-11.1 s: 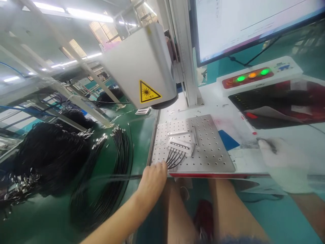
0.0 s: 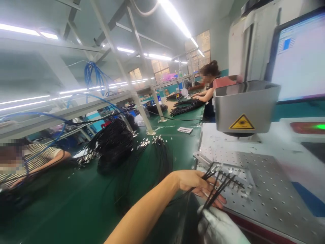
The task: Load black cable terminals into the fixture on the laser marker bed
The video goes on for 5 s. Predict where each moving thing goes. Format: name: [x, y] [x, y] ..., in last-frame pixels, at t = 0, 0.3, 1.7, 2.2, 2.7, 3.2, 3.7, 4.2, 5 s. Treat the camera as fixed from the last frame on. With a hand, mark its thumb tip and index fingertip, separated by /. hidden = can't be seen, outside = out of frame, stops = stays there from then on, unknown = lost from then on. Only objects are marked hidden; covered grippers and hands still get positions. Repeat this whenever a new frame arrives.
bunch of black cables: [213, 190] [214, 190] [212, 184] [217, 181] [217, 174] [223, 182] stops
left hand: [217, 198]/[219, 196] [220, 196]/[220, 192] [217, 190]/[209, 189] [221, 187]/[211, 187] [217, 177]/[211, 180] [219, 190]/[216, 190] [220, 192]/[217, 192] [223, 187]/[215, 190] [219, 187]/[212, 187]

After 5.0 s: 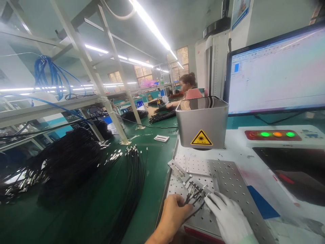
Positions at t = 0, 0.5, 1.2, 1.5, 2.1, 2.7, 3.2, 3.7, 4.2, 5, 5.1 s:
bunch of black cables: [193, 201] [194, 205] [193, 206] [193, 206] [194, 206] [184, 209] [192, 203] [192, 204] [193, 207] [190, 206] [190, 206]
left hand: [190, 206]/[183, 208] [192, 209]/[185, 210] [186, 202]/[180, 210] [186, 204]/[186, 214] [188, 208]/[183, 216] [173, 196]/[172, 201] [187, 200]/[184, 198] [188, 198]/[184, 202] [189, 202]/[185, 204] [181, 199]/[182, 201] [181, 200]/[182, 202]
right hand: [217, 211]/[204, 198] [218, 211]/[203, 199] [217, 209]/[201, 198] [217, 210]/[201, 198] [214, 205]/[199, 196] [214, 205]/[197, 195] [214, 206]/[197, 195] [213, 206]/[197, 195] [213, 203]/[196, 193] [209, 201]/[194, 193] [209, 201]/[194, 193]

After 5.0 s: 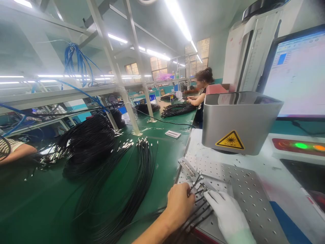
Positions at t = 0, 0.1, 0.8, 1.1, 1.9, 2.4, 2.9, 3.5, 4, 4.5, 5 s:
bunch of black cables: [199, 205] [198, 206] [197, 205] [198, 204] [198, 204] [203, 205] [211, 205] [209, 198] [194, 197] [205, 204] [201, 205]
left hand: [190, 197]/[190, 199] [189, 198]/[191, 201] [190, 194]/[191, 193] [189, 195]/[193, 201] [189, 197]/[193, 198] [195, 203]/[197, 197] [206, 211]/[211, 201] [214, 215]/[219, 205] [218, 217]/[218, 208] [206, 207]/[213, 205] [194, 192]/[192, 192]
right hand: [220, 206]/[204, 194] [220, 206]/[204, 194] [215, 200]/[201, 189] [215, 200]/[201, 190] [216, 202]/[200, 190] [215, 195]/[200, 186] [216, 192]/[199, 182] [218, 190]/[202, 181] [216, 183]/[203, 178] [200, 178]/[203, 177] [202, 177]/[203, 178]

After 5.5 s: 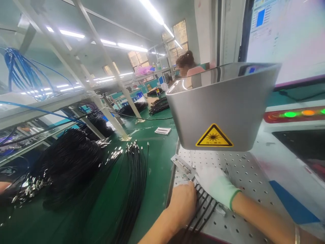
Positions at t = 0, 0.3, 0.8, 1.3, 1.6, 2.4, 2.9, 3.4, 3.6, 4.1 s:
left hand: [192, 192]/[191, 193] [191, 193]/[192, 193] [192, 193]/[192, 191] [191, 197]/[193, 194] [190, 197]/[193, 192] [195, 196]/[201, 194] [191, 200]/[195, 198] [193, 201]/[195, 192] [192, 199]/[196, 194] [192, 199]/[197, 194]

